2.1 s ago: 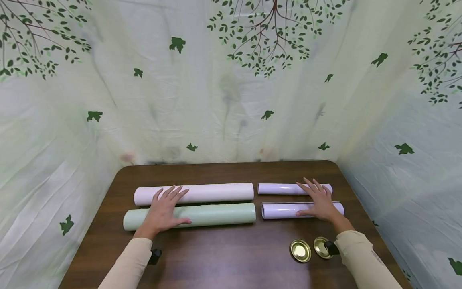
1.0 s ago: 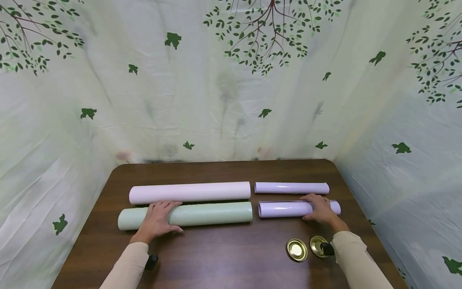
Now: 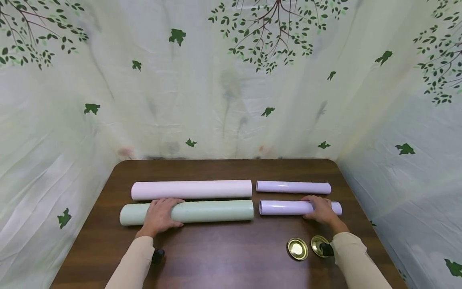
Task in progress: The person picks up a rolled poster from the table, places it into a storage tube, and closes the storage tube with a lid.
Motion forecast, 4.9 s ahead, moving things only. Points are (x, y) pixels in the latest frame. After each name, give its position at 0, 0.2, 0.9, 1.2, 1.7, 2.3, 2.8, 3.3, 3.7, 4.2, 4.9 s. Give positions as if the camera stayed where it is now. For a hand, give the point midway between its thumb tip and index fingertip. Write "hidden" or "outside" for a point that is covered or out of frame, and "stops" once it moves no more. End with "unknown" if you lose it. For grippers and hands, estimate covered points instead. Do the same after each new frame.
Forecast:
pale green storage tube: (188, 212) (187, 211) (187, 211) (188, 212) (185, 207) (183, 198) (183, 196) (183, 194) (185, 193) stops
rolled lavender poster: (300, 208) (301, 207) (308, 201) (310, 199) (311, 195) (309, 190) (306, 189) (301, 190) (298, 190) (293, 189) (283, 189)
left hand: (177, 213) (177, 212) (178, 212) (178, 212) (174, 207) (172, 199) (171, 196) (171, 195) (173, 194) stops
right hand: (296, 209) (297, 208) (304, 201) (305, 199) (307, 195) (306, 190) (302, 189) (297, 190) (294, 189) (290, 189) (281, 189)

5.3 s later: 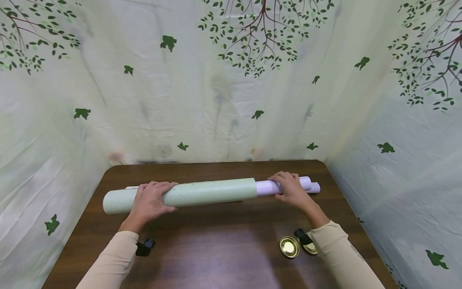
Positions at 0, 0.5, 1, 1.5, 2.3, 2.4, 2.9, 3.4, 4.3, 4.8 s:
right hand: (265, 187) (256, 187) (252, 188) (250, 189) (276, 180) (280, 180) (282, 182) (278, 182) (268, 185) (262, 186)

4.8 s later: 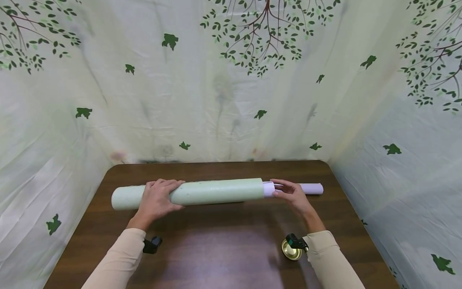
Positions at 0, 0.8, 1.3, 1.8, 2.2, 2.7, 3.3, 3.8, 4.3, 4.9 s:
gold metal lid: (312, 247) (312, 247) (312, 247) (312, 247) (312, 247) (312, 247) (312, 247) (311, 247) (312, 245) (308, 238)
right hand: (265, 187) (256, 188) (256, 189) (272, 191) (286, 199) (299, 217) (304, 240) (303, 247) (302, 245) (298, 237)

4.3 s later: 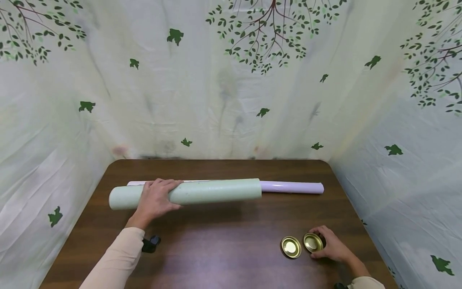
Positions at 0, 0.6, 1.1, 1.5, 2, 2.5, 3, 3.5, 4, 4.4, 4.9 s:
gold metal lid: (313, 242) (309, 235) (306, 222) (303, 214) (297, 204) (289, 196) (282, 192) (274, 188) (267, 188) (264, 187) (263, 187)
right hand: (302, 243) (298, 236) (295, 222) (292, 214) (286, 205) (279, 197) (273, 193) (266, 189) (260, 187) (256, 186) (256, 185)

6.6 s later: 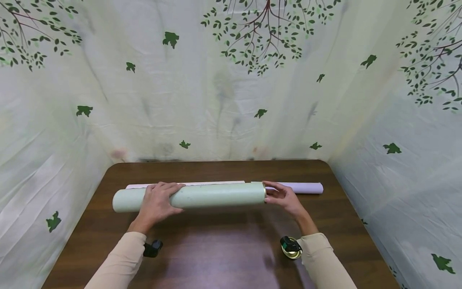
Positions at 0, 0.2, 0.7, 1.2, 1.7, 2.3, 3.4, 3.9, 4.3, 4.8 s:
right hand: (257, 191) (258, 191) (257, 192) (257, 195) (257, 196) (253, 193) (246, 196) (240, 197) (233, 196) (231, 199)

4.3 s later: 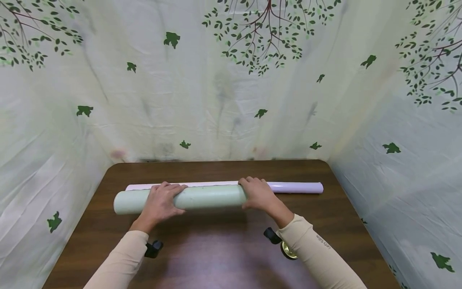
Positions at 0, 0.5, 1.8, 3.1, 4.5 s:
pale green storage tube: (189, 197) (190, 200) (187, 215) stops
left hand: (180, 199) (179, 202) (176, 215) (181, 213) (179, 184)
right hand: (234, 196) (232, 198) (226, 212) (224, 210) (279, 187)

